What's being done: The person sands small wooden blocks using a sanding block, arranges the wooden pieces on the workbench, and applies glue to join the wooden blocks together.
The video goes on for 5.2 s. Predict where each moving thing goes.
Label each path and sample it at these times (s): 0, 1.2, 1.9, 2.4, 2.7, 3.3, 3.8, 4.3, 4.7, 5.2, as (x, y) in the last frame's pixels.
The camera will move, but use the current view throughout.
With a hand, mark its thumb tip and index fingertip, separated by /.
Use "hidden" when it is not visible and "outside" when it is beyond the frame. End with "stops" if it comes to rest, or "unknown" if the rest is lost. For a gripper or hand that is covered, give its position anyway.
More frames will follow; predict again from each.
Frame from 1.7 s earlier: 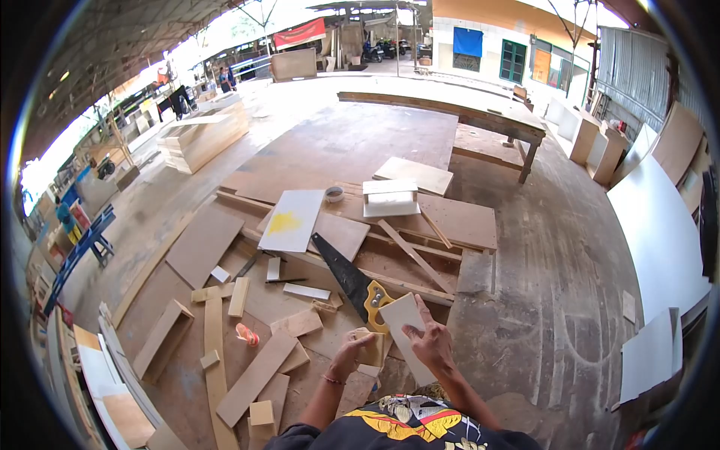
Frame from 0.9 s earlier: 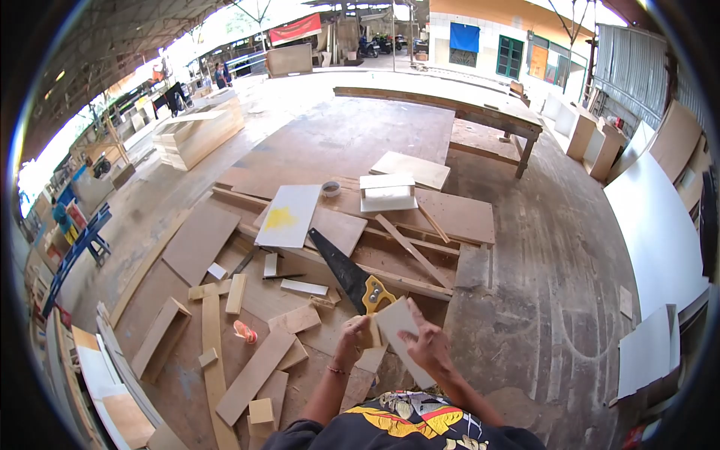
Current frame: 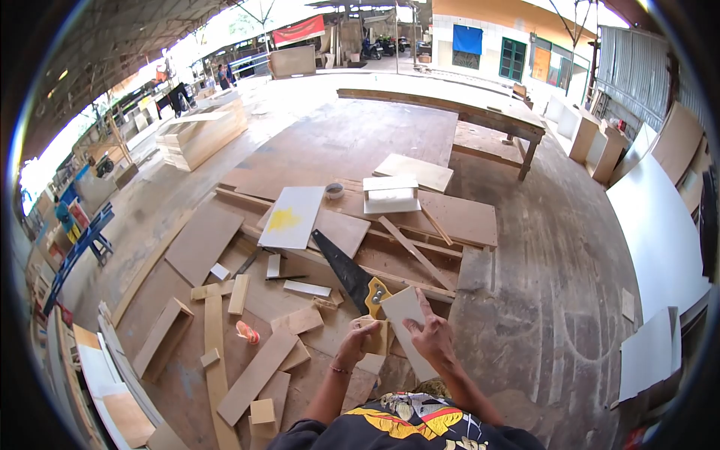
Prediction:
long sanding block: (413, 332) (404, 340) (409, 345) (413, 345) (417, 343) (412, 340) (402, 342) (413, 338) (405, 338) (401, 344)
small square wooden block: (376, 336) (368, 326) (368, 329) (364, 324) (376, 329) (389, 340) (384, 338) (394, 344) stops
left hand: (377, 323)/(379, 322) (365, 314)/(371, 315) (362, 315)/(364, 318) (356, 314)/(355, 317) (378, 329)/(374, 314) (393, 348)/(396, 321) (392, 339)/(389, 316) (395, 349)/(398, 330) (402, 345)/(400, 326) (405, 348)/(404, 333)
right hand: (406, 321)/(423, 288) (403, 334)/(415, 299) (405, 336)/(417, 301) (408, 336)/(422, 305) (423, 316)/(421, 310) (408, 335)/(405, 311) (390, 343)/(411, 316) (403, 326)/(410, 316) (398, 338)/(419, 308) (395, 347)/(413, 318)

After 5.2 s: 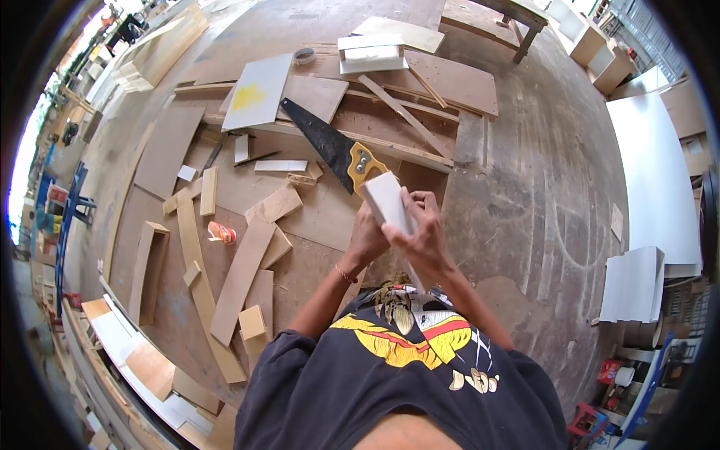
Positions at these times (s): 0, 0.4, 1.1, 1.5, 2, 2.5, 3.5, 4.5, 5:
long sanding block: (395, 225) (403, 222) (401, 218) (404, 217) (403, 220) (394, 233) (403, 217) (434, 211) (424, 219)
small square wooden block: (387, 226) (389, 228) (389, 230) (393, 232) hidden hidden (387, 229) (388, 210) (381, 195)
left hand: (399, 229)/(397, 210) (398, 229)/(394, 206) (394, 235)/(393, 216) (394, 233)/(394, 212) (399, 239)/(400, 218) (403, 242)/(399, 218) (396, 232)/(395, 215) (365, 182)/(396, 185) (354, 172)/(382, 167)
right hand: (387, 229)/(408, 190) (396, 218)/(414, 187) (393, 218)/(411, 191) (397, 212)/(417, 188) (395, 221)/(415, 194) (386, 240)/(404, 199) (396, 217)/(418, 186) (445, 188)/(423, 188) (441, 195)/(414, 193)

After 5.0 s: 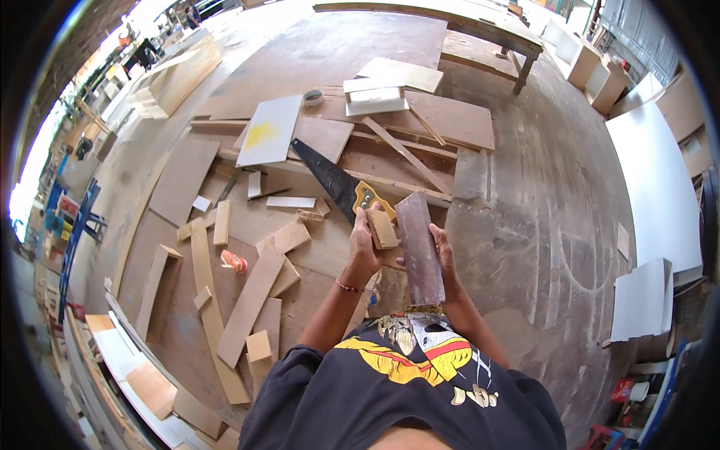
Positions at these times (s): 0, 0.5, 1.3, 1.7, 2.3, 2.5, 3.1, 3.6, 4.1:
long sanding block: (420, 249) (432, 249) (440, 250) (437, 244) (426, 245) (426, 235) (418, 245) (410, 250) (419, 240)
small square wooden block: (381, 228) (409, 220) (419, 215) (408, 225) hidden hidden hidden hidden hidden
left hand: (356, 208)/(382, 203) (407, 220)/(399, 202) (422, 233)/(414, 202) (376, 206)/(412, 208) (380, 211)/(407, 208) (388, 215)/(418, 214) (384, 216)/(412, 218) (381, 217)/(410, 220) (390, 223)/(415, 221)
right hand: (435, 226)/(410, 225) (448, 227)/(422, 222) (458, 222)/(431, 221) (434, 236)/(442, 212) (412, 244)/(424, 221) (415, 231)/(426, 208) (408, 240)/(419, 220) (399, 247)/(407, 227) (408, 231)/(419, 214)

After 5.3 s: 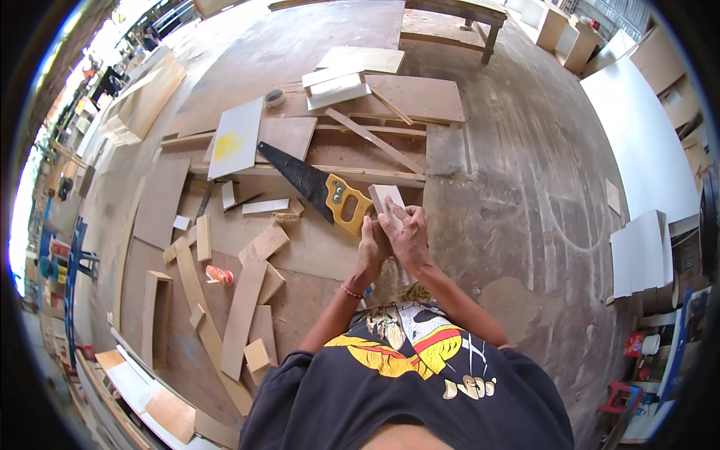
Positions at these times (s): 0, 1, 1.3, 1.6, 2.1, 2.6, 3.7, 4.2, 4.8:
long sanding block: (394, 228) (378, 239) (385, 241) (397, 229) (385, 240) (382, 235) (378, 255) (392, 244) (401, 235)
small square wooden block: hidden hidden hidden (377, 236) hidden hidden (362, 217) (375, 222) (388, 230)
left hand: (362, 217)/(389, 214) (346, 214)/(374, 208) (348, 218)/(374, 212) (356, 222)/(383, 218) (347, 218)/(377, 212) (348, 214)/(376, 211) (365, 225)/(351, 203) (385, 234)/(365, 205) (398, 243)/(379, 210)
right hand: (380, 220)/(388, 200) (366, 238)/(374, 214) (372, 237)/(380, 214) (384, 221)/(392, 203) (371, 238)/(380, 214) (369, 234)/(378, 208) (377, 235)/(377, 212) (392, 222)/(388, 201) (396, 214)/(392, 200)

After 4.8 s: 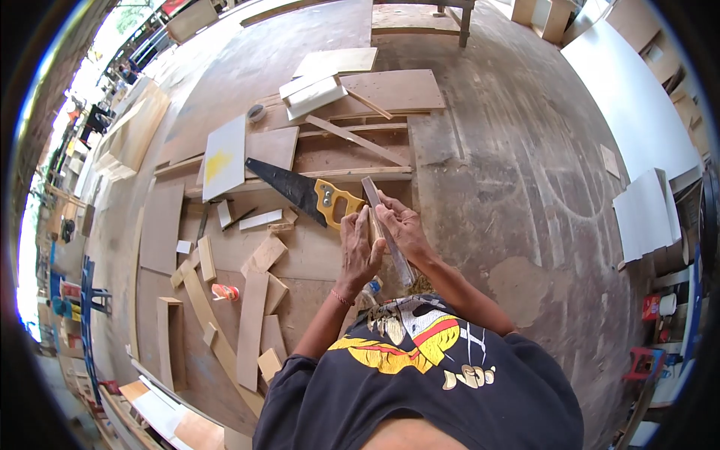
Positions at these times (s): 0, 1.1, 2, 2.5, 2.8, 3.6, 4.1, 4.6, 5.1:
long sanding block: (387, 229) (389, 225) (383, 226) (373, 233) (378, 223) (376, 214) (372, 222) (382, 207) (379, 214)
small square wooden block: (374, 226) (379, 242) (369, 246) (356, 242) (366, 242) (368, 237) (359, 230) (374, 235) (371, 234)
left hand: (384, 237)/(362, 207) (394, 262)/(373, 222) (381, 256)/(365, 226) (369, 249)/(354, 219) (380, 256)/(363, 223) (381, 250)/(368, 217) (368, 234)/(359, 206) (384, 249)/(369, 212) (382, 242)/(372, 210)
right hand: (379, 210)/(374, 196) (374, 207)/(380, 192) (364, 219)/(369, 198) (358, 231)/(361, 207) (362, 218)/(366, 198) (360, 209)/(365, 188) (358, 214)/(360, 189) (364, 203)/(367, 181) (362, 206)/(365, 183)

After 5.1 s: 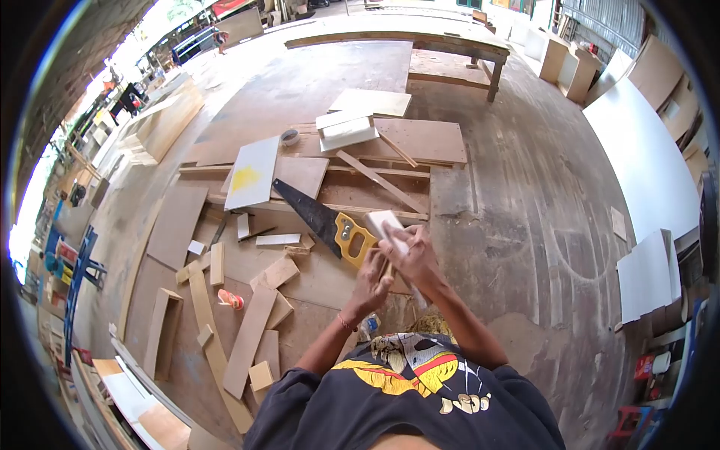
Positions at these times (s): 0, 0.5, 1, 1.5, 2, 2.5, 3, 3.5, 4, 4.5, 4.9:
long sanding block: (397, 253) (390, 257) (406, 249) (412, 259) (400, 271) (394, 263) (394, 260) (389, 273) (386, 267) (388, 263) (387, 261)
small square wooden block: (387, 270) (388, 269) (388, 268) (391, 256) (382, 254) (383, 260) (377, 257) hidden hidden hidden hidden
left hand: (396, 278)/(390, 249) (388, 275)/(389, 250) (373, 269)/(395, 253) (364, 237)/(396, 239) (363, 233)/(387, 246) (370, 238)/(390, 249) (361, 233)/(382, 246) (362, 235)/(383, 249) (357, 228)/(380, 241) (372, 239)/(383, 242) (371, 239)/(382, 242)
right hand: (383, 243)/(388, 224) (379, 257)/(383, 235) (391, 242)/(396, 222) (406, 242)/(408, 226) (393, 255)/(395, 235) (384, 257)/(390, 233) (382, 259)/(389, 235) (381, 272)/(384, 248) (374, 272)/(378, 245) (377, 266)/(381, 240) (377, 263)/(381, 238)

